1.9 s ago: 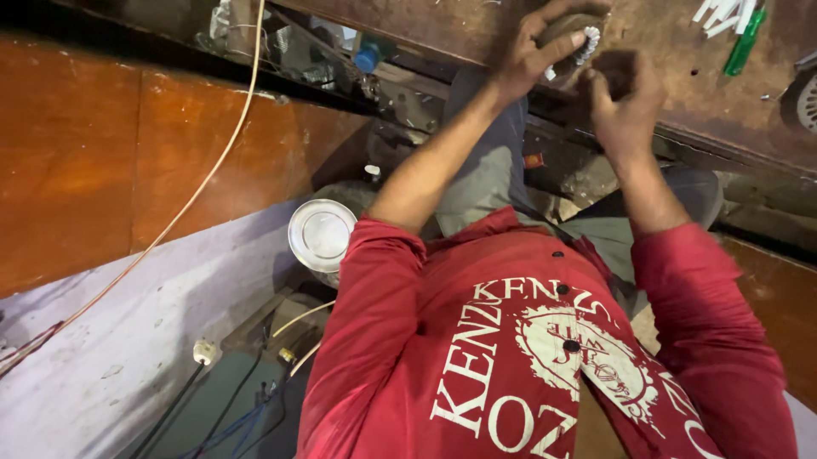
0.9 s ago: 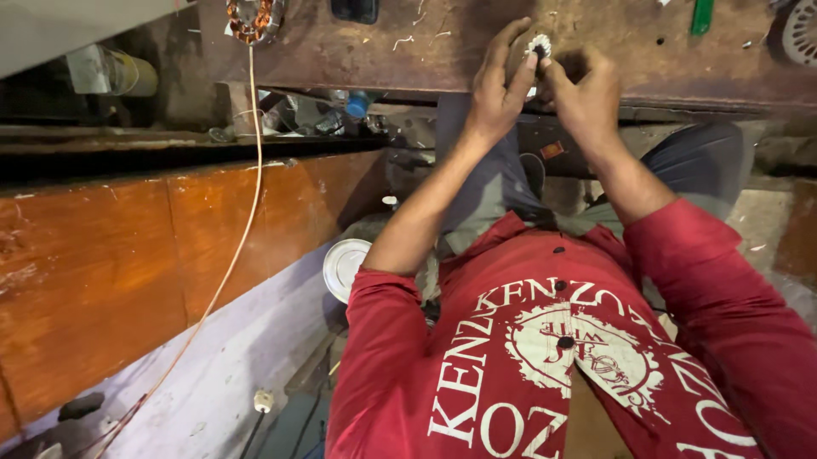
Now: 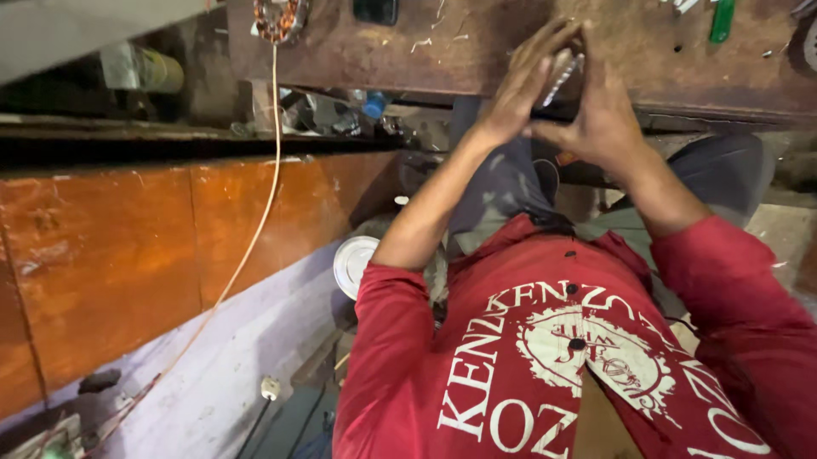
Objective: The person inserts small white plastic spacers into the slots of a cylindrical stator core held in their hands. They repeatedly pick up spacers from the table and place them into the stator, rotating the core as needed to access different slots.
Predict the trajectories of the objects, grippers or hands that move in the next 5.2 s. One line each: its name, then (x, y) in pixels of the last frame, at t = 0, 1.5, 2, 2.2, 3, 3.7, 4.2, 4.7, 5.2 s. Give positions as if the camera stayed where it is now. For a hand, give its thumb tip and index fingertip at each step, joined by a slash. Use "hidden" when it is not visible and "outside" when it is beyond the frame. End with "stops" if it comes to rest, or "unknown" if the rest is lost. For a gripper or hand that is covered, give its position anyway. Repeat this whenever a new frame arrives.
cylindrical stator core with white slot liners: (559, 77) (564, 103) (568, 95) (565, 92) (577, 100) (571, 89) (542, 54) stops
small white plastic spacer: hidden hidden hidden hidden hidden hidden hidden outside (613, 36)
left hand: (545, 66)/(563, 32) (558, 78)/(555, 56) (557, 66)/(555, 48) (557, 58)/(558, 29) (558, 80)/(561, 58) (582, 90)/(567, 37) (550, 43)/(560, 15) (539, 41)/(549, 14) (539, 42)/(549, 16)
right hand: (540, 122)/(593, 32) (541, 130)/(600, 75) (537, 122)/(597, 69) (538, 119)/(598, 64) (546, 126)/(607, 79) (545, 116)/(602, 56) outside outside (605, 48)/(603, 38)

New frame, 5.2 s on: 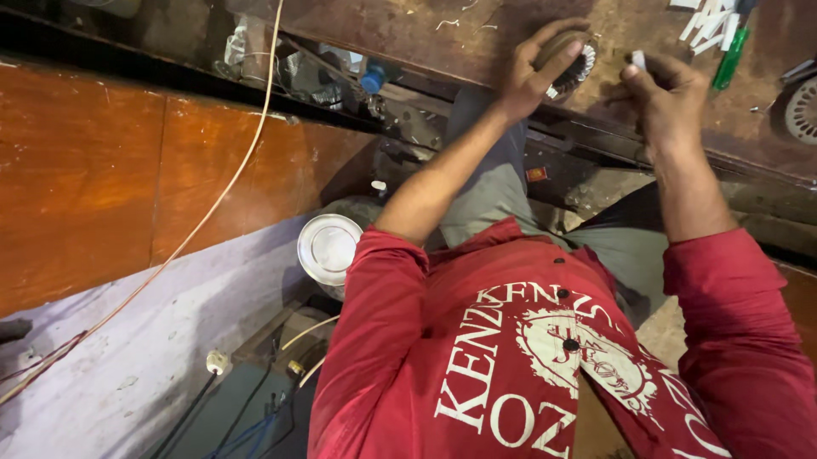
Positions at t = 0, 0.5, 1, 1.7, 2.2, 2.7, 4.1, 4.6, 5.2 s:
small white plastic spacer: (638, 60) (596, 84) (585, 98) (587, 94) (588, 91) hidden hidden hidden hidden
left hand: (575, 49)/(585, 27) (577, 53)/(585, 29) (575, 55)/(585, 27) (577, 59)/(586, 36) (578, 58)/(586, 50) (579, 63)/(584, 48) (576, 58)/(579, 56) (581, 62)/(583, 53) (593, 68)/(590, 61)
right hand: (629, 69)/(627, 60) (610, 84)/(607, 81) (593, 97)/(594, 90) (590, 87)/(596, 83) (590, 102)/(599, 87) (587, 98)/(587, 85) (593, 104)/(595, 87) (594, 95)/(599, 78) (594, 96)/(602, 76)

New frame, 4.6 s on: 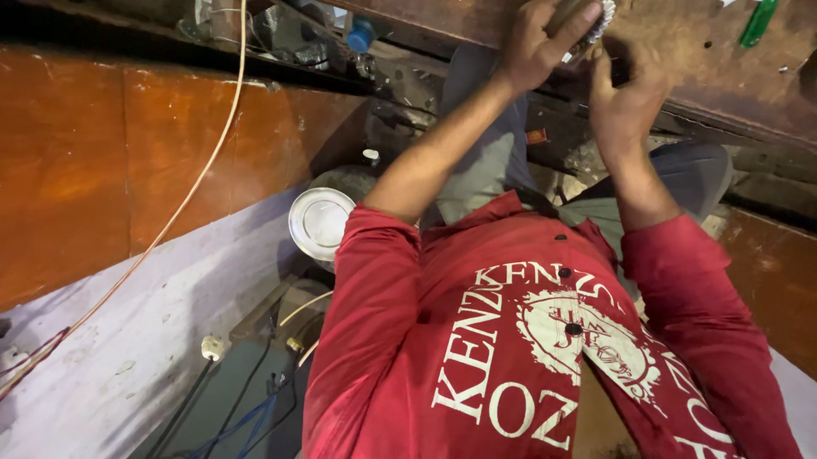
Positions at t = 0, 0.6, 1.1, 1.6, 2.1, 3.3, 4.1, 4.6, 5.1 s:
cylindrical stator core with white slot liners: (582, 22) (585, 25) (588, 25) (588, 29) (596, 62) (604, 61) (588, 15) (584, 20) (583, 23)
small white plastic spacer: hidden hidden hidden hidden hidden hidden outside (675, 17) hidden
left hand: (592, 17)/(594, 6) (604, 24)/(601, 15) (598, 23)/outside (599, 18)/outside (585, 21)/(597, 0) (604, 35)/outside outside outside (593, 2)/outside
right hand: (604, 55)/(611, 35) (603, 56)/(614, 33) (601, 43)/(593, 55) (608, 34)/(604, 42) (559, 93)/(647, 23) (563, 87)/(653, 25) outside (668, 21)/(677, 2) (602, 54)/(601, 46)

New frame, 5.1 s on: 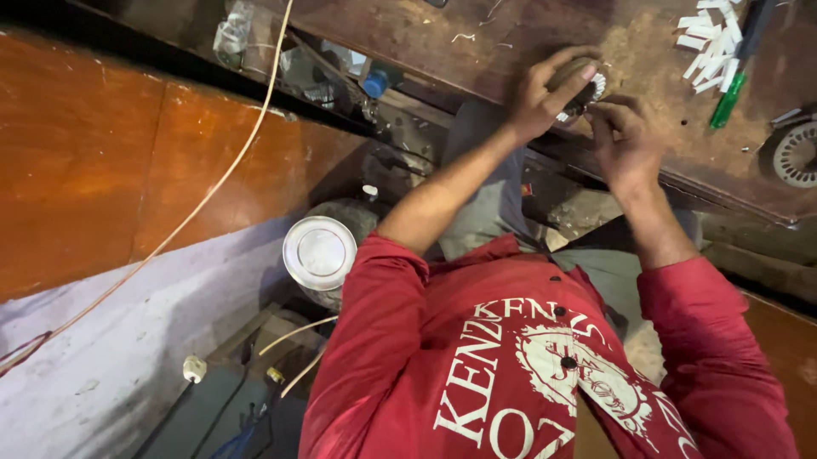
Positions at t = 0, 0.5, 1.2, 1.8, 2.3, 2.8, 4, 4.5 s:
cylindrical stator core with white slot liners: (578, 88) (579, 88) (578, 90) (578, 90) (577, 91) (582, 95) (587, 129) (589, 142)
left hand: (588, 71)/(596, 53) (590, 74)/(597, 53) (589, 76)/(598, 54) (588, 81)/(598, 56) (585, 77)/(594, 57) (589, 82)/(601, 55) (578, 90)/(591, 74) (587, 123)/(581, 98)
right hand: (593, 115)/(593, 108) (592, 119)/(595, 110) (590, 126)/(593, 112) (591, 128)/(590, 123) (586, 128)/(585, 114) (594, 114)/(594, 113) (553, 150)/(630, 104) (556, 156)/(626, 125)

